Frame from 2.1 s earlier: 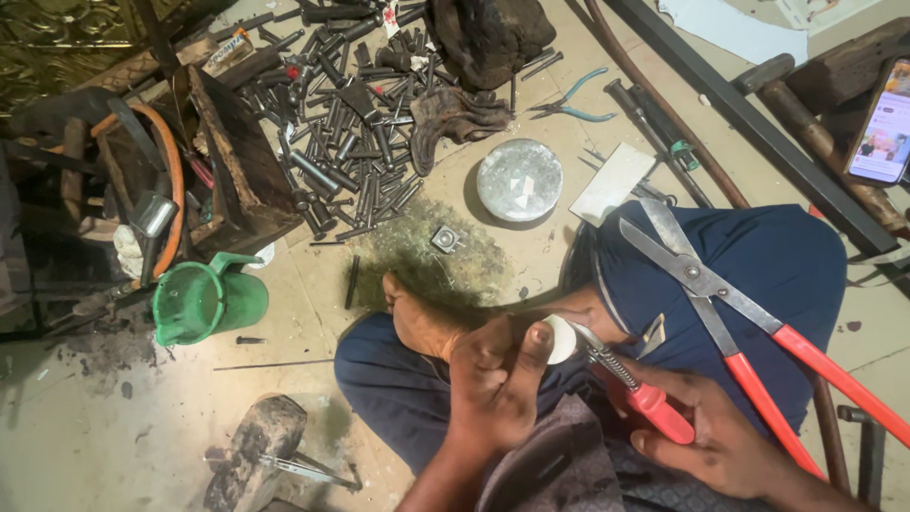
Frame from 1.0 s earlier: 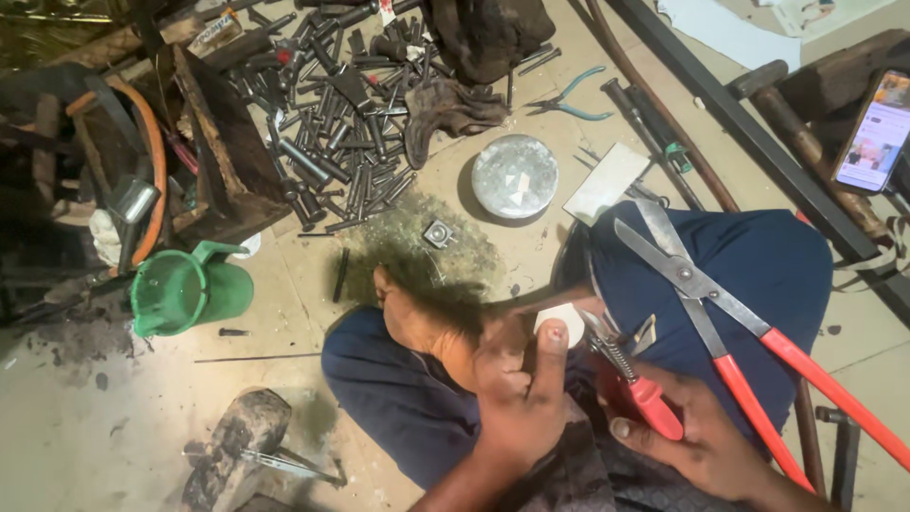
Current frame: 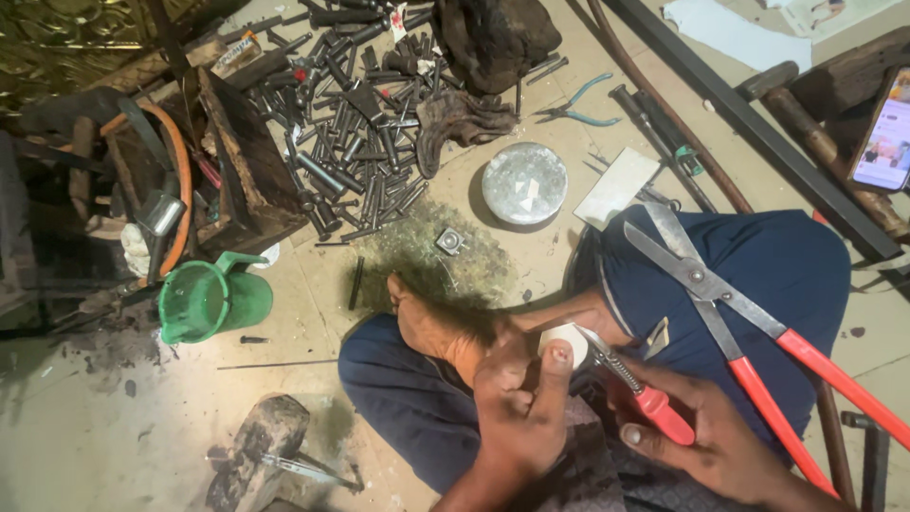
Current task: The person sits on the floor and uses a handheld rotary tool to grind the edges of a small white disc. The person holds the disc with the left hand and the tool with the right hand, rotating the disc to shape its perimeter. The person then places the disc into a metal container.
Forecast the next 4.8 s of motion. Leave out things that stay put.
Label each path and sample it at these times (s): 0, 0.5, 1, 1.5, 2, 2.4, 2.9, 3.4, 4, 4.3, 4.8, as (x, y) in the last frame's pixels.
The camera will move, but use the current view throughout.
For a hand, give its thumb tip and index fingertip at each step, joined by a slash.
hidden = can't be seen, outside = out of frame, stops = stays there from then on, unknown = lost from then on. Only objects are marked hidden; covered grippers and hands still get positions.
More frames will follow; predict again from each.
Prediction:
left hand: (560, 345)/(552, 376) (548, 343)/(568, 339) (545, 338)/(566, 338) (556, 338)/(570, 349) (548, 336)/(567, 340) (551, 334)/(567, 333) (537, 323)/(548, 341) (540, 321)/(562, 338) (548, 328)/(547, 356) (548, 326)/(541, 361) (547, 327)/(524, 367)
right hand: (628, 435)/(611, 361) (647, 445)/(620, 371) (648, 439)/(624, 363) (635, 441)/(611, 362) (650, 444)/(621, 361) (654, 444)/(625, 363) (638, 437)/(610, 360) (639, 446)/(610, 368) (644, 442)/(620, 374) stops

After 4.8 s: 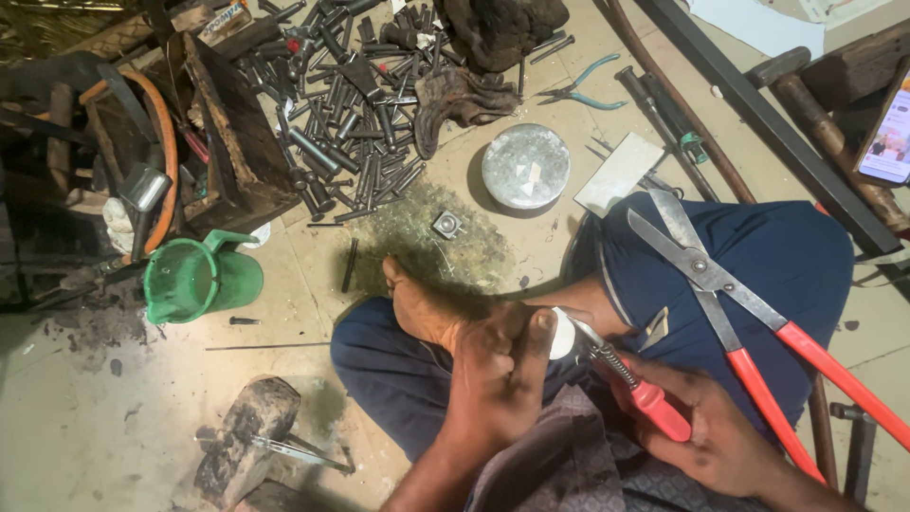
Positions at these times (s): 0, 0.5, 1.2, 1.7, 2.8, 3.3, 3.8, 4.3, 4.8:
small white disc: (556, 334) (560, 328) (569, 332) (559, 339) (576, 329) (563, 334) (559, 334) (557, 330) (574, 329)
left hand: (547, 315)/(521, 355) (542, 319)/(540, 339) (554, 320)/(541, 354) (543, 321)/(552, 332) (573, 329)/(583, 332) (560, 330)/(577, 326) (555, 325)/(545, 362) (552, 326)/(566, 328) (571, 325)/(556, 356)
right hand: (642, 432)/(617, 357) (624, 424)/(610, 357) (629, 433)/(611, 350) (637, 436)/(611, 357) (627, 431)/(609, 352) (640, 434)/(617, 349) (641, 431)/(618, 351) (633, 434)/(616, 353) (630, 432)/(607, 359)

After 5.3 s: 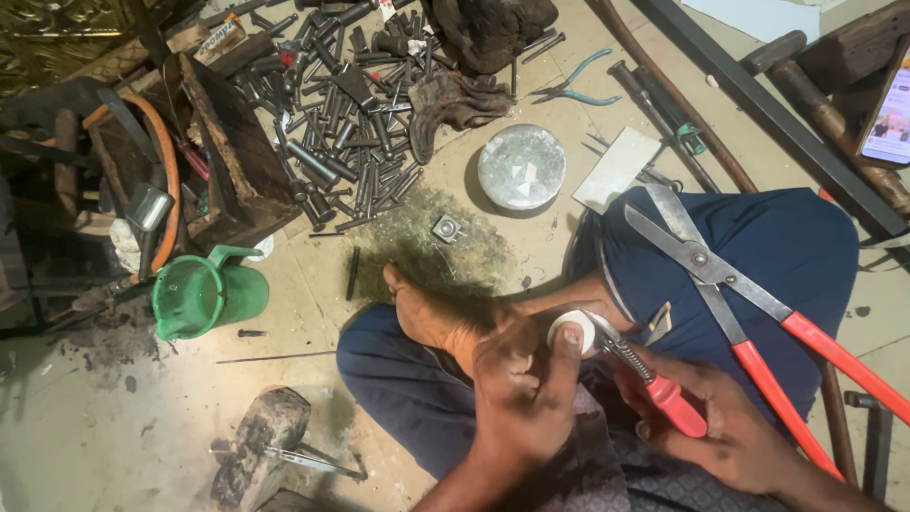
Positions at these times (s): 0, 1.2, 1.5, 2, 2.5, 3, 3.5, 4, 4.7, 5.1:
small white disc: (573, 331) (571, 333) (569, 335) (571, 326) (585, 318) (587, 323) (577, 330) (574, 338) (551, 348) (541, 342)
left hand: (569, 328)/(549, 360) (561, 331)/(565, 333) (562, 329)/(566, 337) (563, 321)/(572, 320) (577, 316)/(590, 317) (580, 317)/(593, 311) (563, 321)/(568, 338) (568, 330)/(582, 329) (549, 339)/(563, 333) (534, 329)/(527, 346)
right hand: (649, 434)/(616, 355) (639, 430)/(622, 350) (649, 430)/(623, 351) (642, 441)/(608, 370) (642, 429)/(618, 378) (646, 428)/(622, 371) (650, 431)/(629, 353) (632, 431)/(612, 351) (643, 439)/(610, 362) (632, 433)/(607, 357)

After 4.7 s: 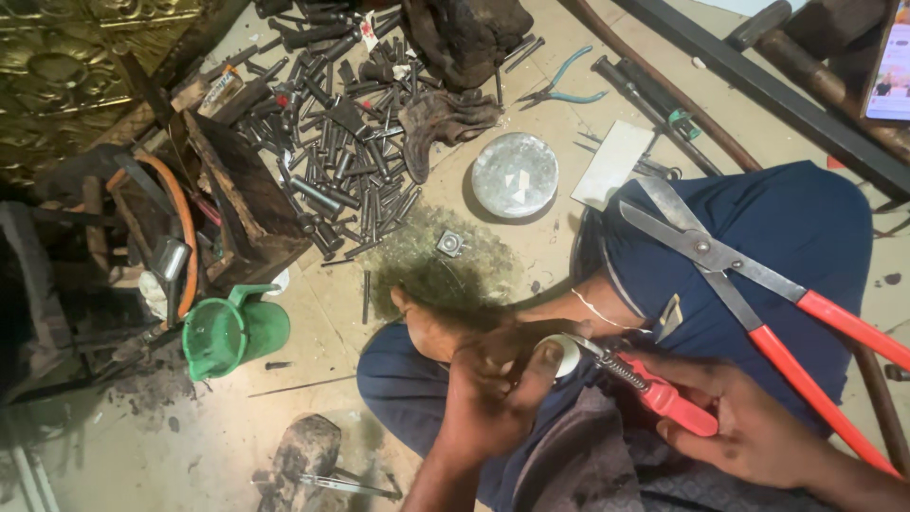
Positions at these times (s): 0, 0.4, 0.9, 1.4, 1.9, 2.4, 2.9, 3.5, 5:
small white disc: (560, 354) (551, 348) (514, 270) (520, 244) (519, 237) (505, 237) (504, 187) (479, 157) (481, 205)
small red-handled spring snips: (647, 387) (639, 381) (754, 362) (763, 387) (749, 370) stops
thin curled offcut strip: (603, 316) (603, 316) (603, 316) (603, 316) (603, 316) (534, 330) (523, 230) (507, 164) hidden
left hand: (556, 346)/(571, 338) (543, 336)/(538, 354) (505, 268)/(525, 264) (513, 256)/(524, 248) (514, 251)/(525, 240) (500, 251)/(512, 237) (495, 194)/(507, 185) (480, 168)/(488, 174) (480, 208)/(488, 203)
right hand: (672, 436)/(630, 360) (659, 431)/(626, 355) (782, 394)/(773, 320) (812, 407)/(817, 352) (806, 359)/(796, 301) (650, 335)/(650, 310) (612, 228)/(619, 217) (549, 171)/(544, 157) (523, 207)/(520, 207)

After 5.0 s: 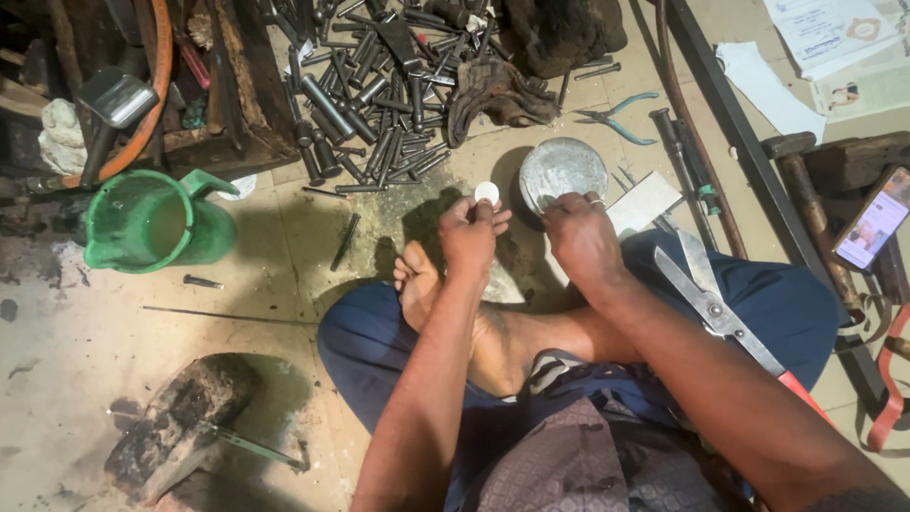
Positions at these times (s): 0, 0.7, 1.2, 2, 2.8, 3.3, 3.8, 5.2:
small white disc: (486, 193) (476, 196) (420, 190) (437, 197) (470, 193) (468, 194) (455, 197) (369, 195)
small pale metal scraps: (575, 189) (575, 189) (575, 189) hidden hidden hidden (876, 178) hidden
left hand: (486, 196)/(493, 193) (468, 202)/(475, 200) (423, 195)/(424, 195) (393, 230)/(419, 204) (472, 197)/(480, 195) (469, 195)/(476, 193) (450, 210)/(452, 208) (374, 199)/(370, 210)
right hand: (544, 212)/(540, 211) (564, 167)/(560, 157) outside (877, 240)/(880, 230) (536, 222)/(531, 199) (538, 233)/(526, 212) (899, 178)/(886, 168) (730, 241)/(739, 208)

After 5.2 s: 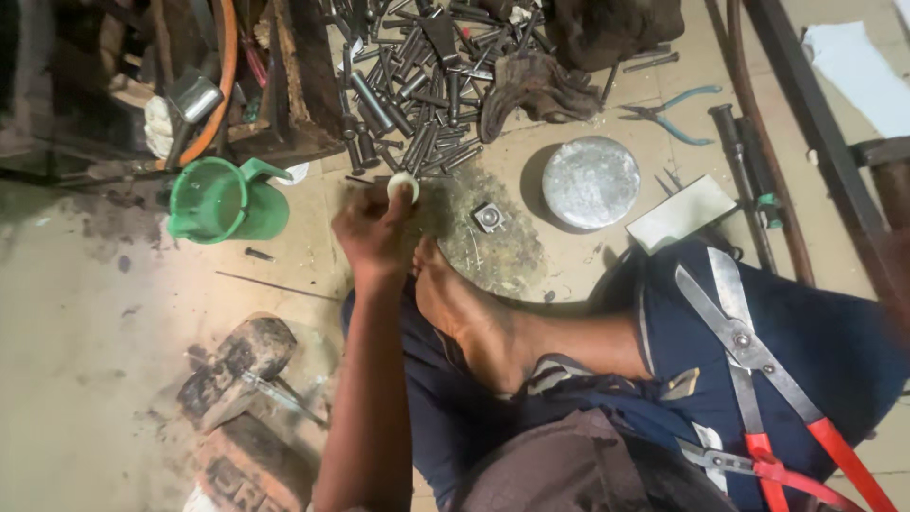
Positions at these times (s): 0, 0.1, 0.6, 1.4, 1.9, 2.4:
small white disc: (402, 186) (396, 210) (415, 220) (588, 183) stops
large red-handled shears: (756, 367) (756, 367) (756, 367) (751, 354) (748, 348) (884, 390)
small square metal die: (488, 218) (488, 218) (528, 212) (577, 195) stops
left hand: (407, 190)/(403, 200) (398, 210)/(390, 217) (412, 215)/(405, 208) (566, 207)/(580, 193) (606, 204)/(581, 153) (600, 205)/(582, 153)
right hand: (780, 259)/(799, 223) (640, 262)/(644, 226) (526, 219)/(520, 186) (703, 274)/(722, 227) (693, 363)/(766, 310) (870, 369)/(898, 374)

